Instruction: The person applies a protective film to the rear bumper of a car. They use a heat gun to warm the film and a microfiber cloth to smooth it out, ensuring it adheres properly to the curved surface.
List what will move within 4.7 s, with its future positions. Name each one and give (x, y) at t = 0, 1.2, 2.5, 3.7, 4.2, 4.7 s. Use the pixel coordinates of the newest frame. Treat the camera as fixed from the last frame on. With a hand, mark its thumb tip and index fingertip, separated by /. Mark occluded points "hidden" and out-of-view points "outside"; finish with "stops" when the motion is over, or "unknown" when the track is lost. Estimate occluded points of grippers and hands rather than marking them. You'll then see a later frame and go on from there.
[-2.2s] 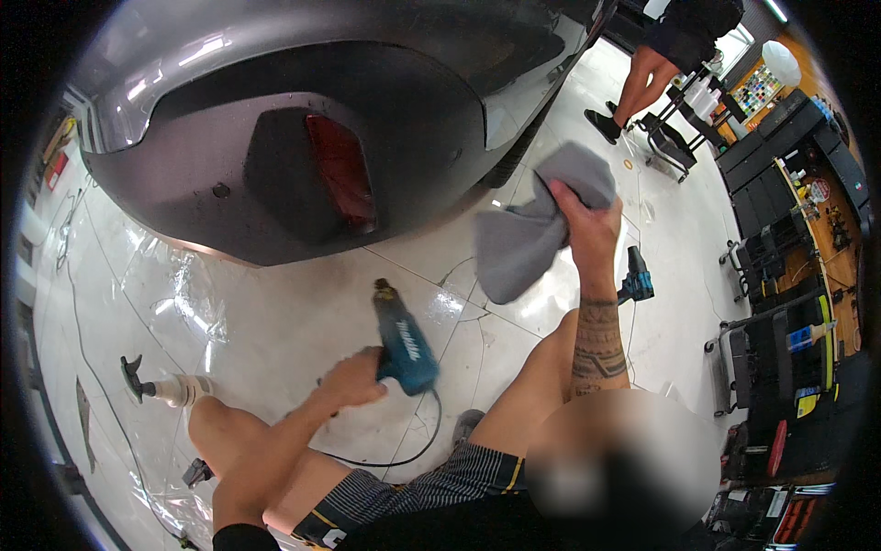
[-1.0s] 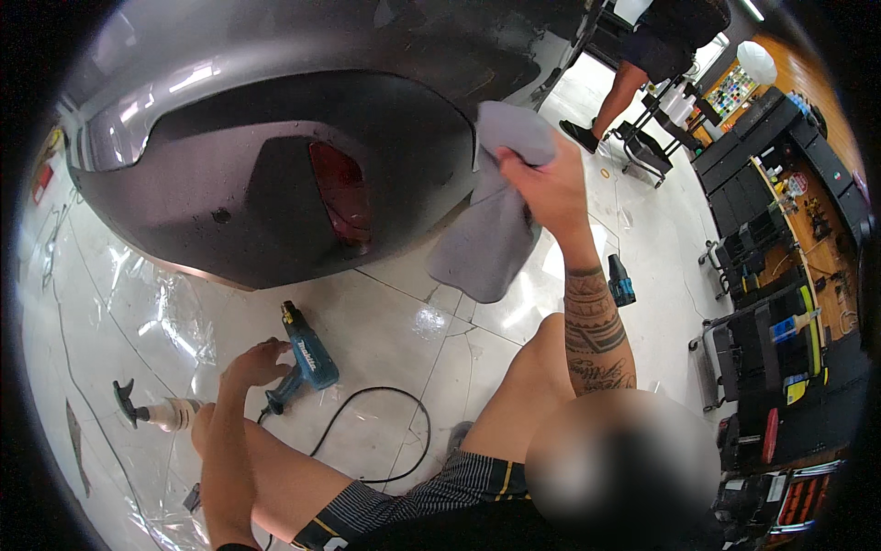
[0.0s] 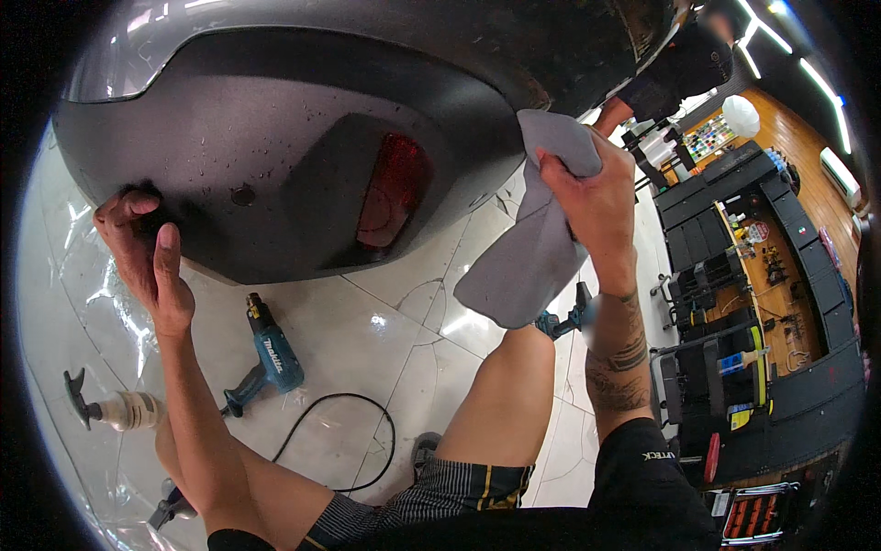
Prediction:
teal Makita heat gun: (273, 354) (273, 354) (273, 354) (305, 372) (455, 407) (623, 499)
gray microfiber cloth: (530, 234) (529, 211) (509, 197) (516, 285) (517, 282) (506, 282)
left hand: (164, 224)/(147, 199) (180, 237)/(153, 211) (188, 225)/(158, 204) (308, 409)/(289, 383) (453, 477)/(423, 418) outside
right hand: (545, 156)/(553, 137) (542, 135)/(548, 92) (529, 94)/(537, 53) (554, 254)/(549, 251) (561, 256)/(555, 254) (554, 251)/(546, 249)

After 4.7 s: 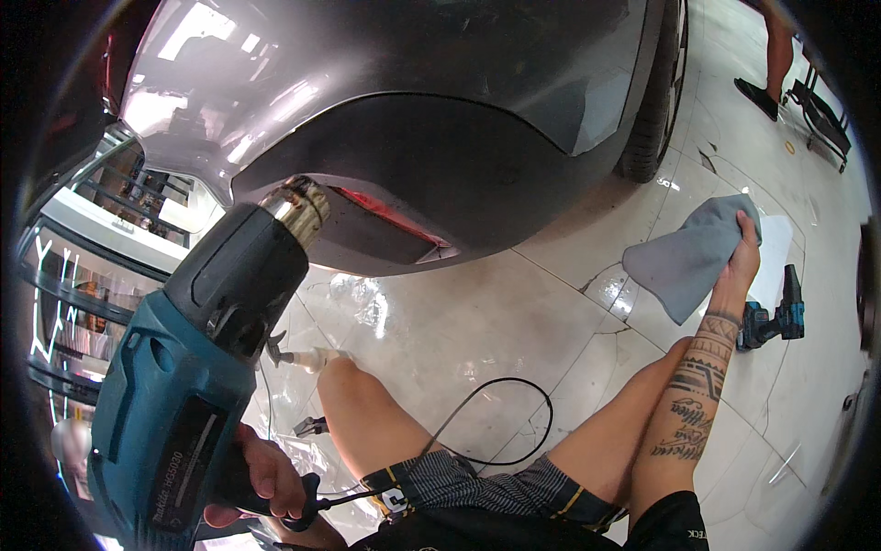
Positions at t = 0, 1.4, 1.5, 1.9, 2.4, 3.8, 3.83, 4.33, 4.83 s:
teal Makita heat gun: (186, 386) (155, 365) (232, 380) (503, 348) (479, 319) (467, 316) stops
gray microfiber cloth: (688, 256) (690, 249) (690, 254) (581, 154) (404, 190) (361, 214) (366, 221) (339, 344) (213, 307)
left hand: (226, 519)/(250, 433) (196, 472)/(207, 373) (263, 435)/(280, 366) (476, 376)/(477, 359) (466, 352)/(463, 322) (417, 318)/(420, 296) (414, 318)/(418, 298) (280, 354)/(322, 276) (164, 287)/(142, 206)
right hand: (739, 211)/(734, 209) (735, 203)/(729, 200) (738, 206)/(732, 203) (563, 103)/(582, 54) (354, 107)/(345, 95) (309, 137)/(303, 119) (311, 142)/(303, 125) (315, 334)/(316, 269) (332, 369)/(326, 318)

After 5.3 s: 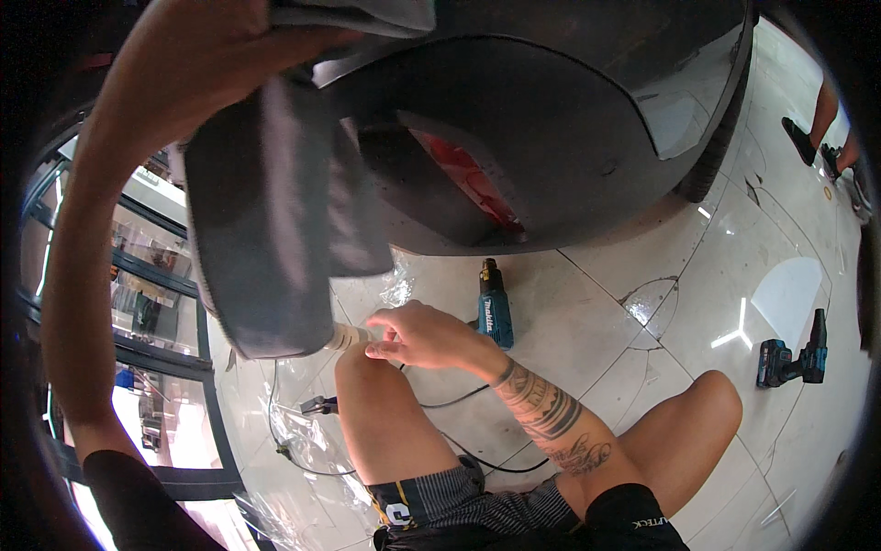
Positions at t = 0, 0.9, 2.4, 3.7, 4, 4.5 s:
gray microfiber cloth: (282, 193) (237, 191) (270, 205) (533, 378) (538, 352) (528, 368)
left hand: (278, 44)/outside (188, 131)/(188, 66) (227, 136)/(230, 79) (525, 356)/(506, 306) (520, 354)/(513, 341) (457, 341)/(448, 323)
right hand: (371, 352)/(376, 324) (388, 351)/(392, 334) (406, 341)/(410, 326) (518, 319)/(530, 297) (538, 309)/(526, 307) (515, 345)/(524, 340)

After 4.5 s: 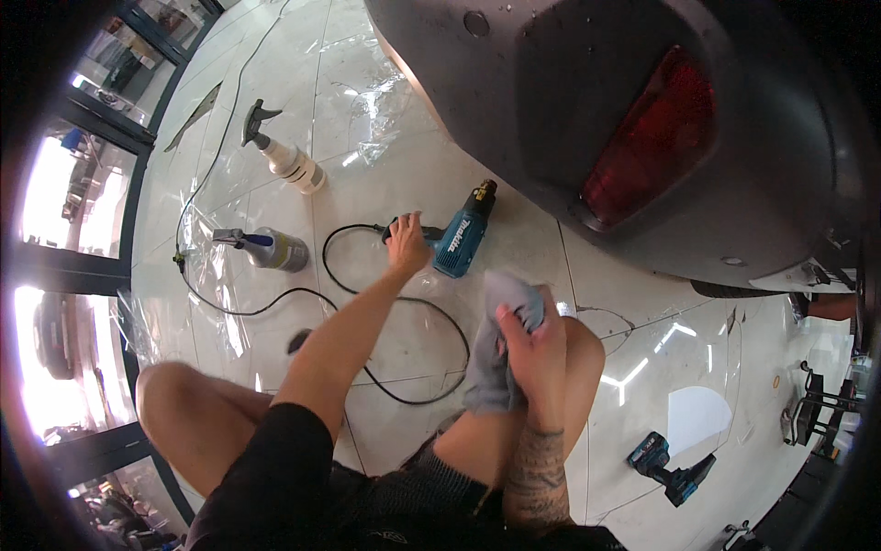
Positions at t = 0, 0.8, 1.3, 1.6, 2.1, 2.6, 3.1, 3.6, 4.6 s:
teal Makita heat gun: (458, 238) (261, 230) hidden hidden hidden hidden hidden hidden (360, 144)
gray microfiber cloth: (498, 337) (524, 338) (498, 334) (478, 334) (676, 375) (793, 353) (757, 307) (777, 281) (728, 146)
left hand: (420, 240)/(423, 218) (280, 269)/(305, 278) unknown
right hand: (501, 308)/(510, 306) (537, 303)/(548, 293) (494, 298)/(510, 281) (488, 305)/(508, 285) (735, 361)/(780, 310) unknown

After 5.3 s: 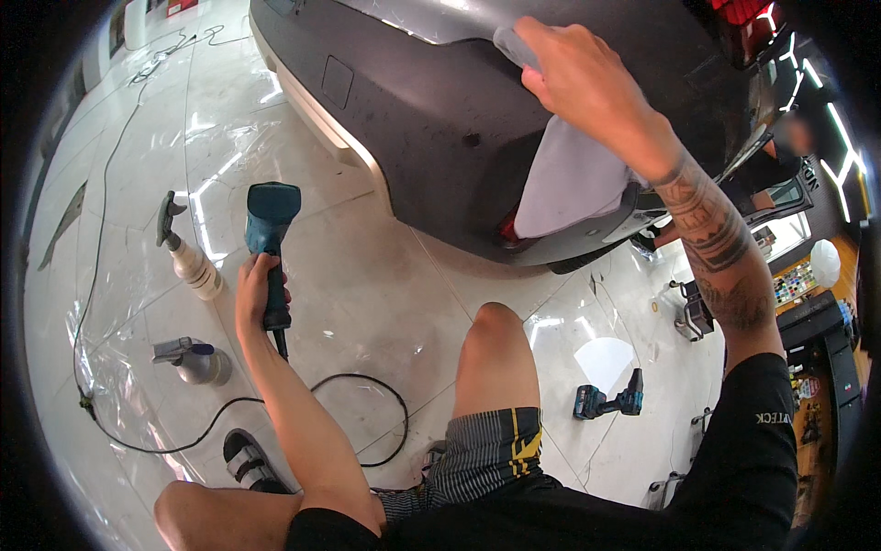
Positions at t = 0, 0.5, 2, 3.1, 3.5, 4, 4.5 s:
teal Makita heat gun: (270, 229) (269, 232) (228, 254) (244, 254) (245, 239) (299, 101) outside
gray microfiber cloth: (567, 165) (559, 163) (589, 129) (575, 162) (617, 228) (578, 213) (597, 210)
left hand: (272, 258)/(274, 266) (277, 257)/(279, 264) (254, 267)/(259, 273) (261, 268)/(265, 274) (255, 259)/(258, 267) (158, 267)/(204, 207) unknown
right hand: (528, 58)/(538, 40) (528, 50)/(533, 27) (521, 18)/outside (529, 55)/(529, 31) (613, 148)/(626, 128) (583, 192)/(596, 168) (588, 220)/(608, 181)

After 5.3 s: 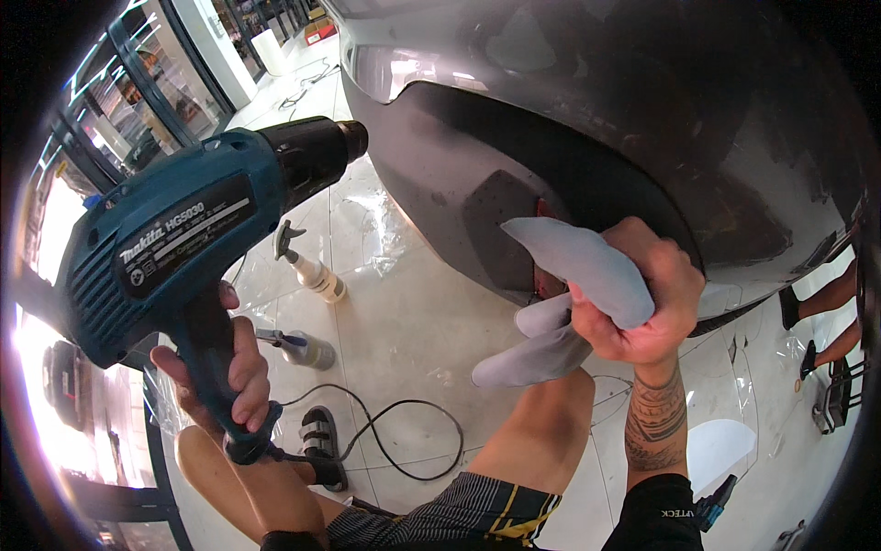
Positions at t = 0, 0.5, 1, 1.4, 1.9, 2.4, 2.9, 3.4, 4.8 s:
teal Makita heat gun: (193, 241) (192, 268) (413, 326) (431, 339) stops
gray microfiber cloth: (567, 289) (565, 292) (549, 290) (522, 303) (365, 357) (303, 122) (318, 123) (322, 121) (328, 168)
left hand: (152, 347)/(222, 292) (171, 365)/(244, 303) (414, 355)/(404, 337) (418, 329)/(424, 327) (349, 328)/(385, 252) (339, 81)/(333, 18) (358, 84)/(361, 28) (358, 81)/(380, 31) (354, 97)/(367, 50)
right hand: (553, 317)/(581, 246) (555, 315)/(588, 248) (561, 276)/(590, 237) (539, 295)/(566, 248) (417, 309)/(452, 265) (626, 215)/(636, 208) stops

